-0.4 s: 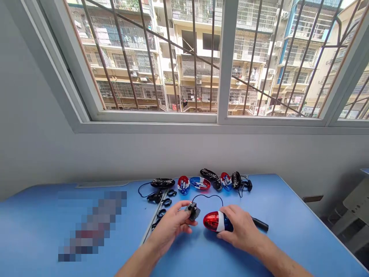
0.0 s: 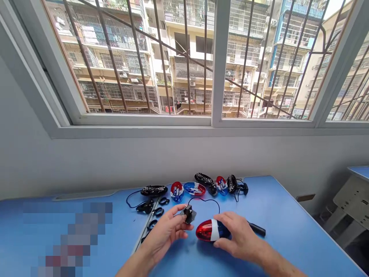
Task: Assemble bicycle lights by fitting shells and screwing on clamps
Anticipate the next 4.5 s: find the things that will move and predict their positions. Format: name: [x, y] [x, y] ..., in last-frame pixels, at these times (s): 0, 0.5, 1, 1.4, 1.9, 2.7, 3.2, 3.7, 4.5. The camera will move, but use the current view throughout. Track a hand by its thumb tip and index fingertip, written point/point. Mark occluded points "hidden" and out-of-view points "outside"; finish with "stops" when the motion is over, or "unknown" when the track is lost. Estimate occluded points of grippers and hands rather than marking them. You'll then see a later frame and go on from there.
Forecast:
oval red, white and blue bicycle light with black base: [212, 231] [222, 214] [218, 222] [218, 224] [215, 231] [214, 234] [211, 245] [205, 247] [204, 238]
small black wired switch: [189, 214] [188, 221] [184, 225] [178, 239] [175, 257] [169, 268] stops
left hand: [192, 213]/[189, 207] [190, 218]/[191, 217] [190, 222]/[191, 218] [178, 242]/[188, 234] [180, 250]/[187, 251] [181, 231]/[186, 231] [198, 260]/[211, 230] [195, 263]/[207, 247] [197, 252]/[204, 236]
right hand: [218, 246]/[211, 222] [226, 203]/[219, 219] [221, 206]/[215, 226] [220, 209]/[216, 226] [216, 215]/[217, 238] [215, 217]/[218, 236] [211, 224]/[216, 241] [210, 236]/[210, 239] [214, 251]/[207, 227]

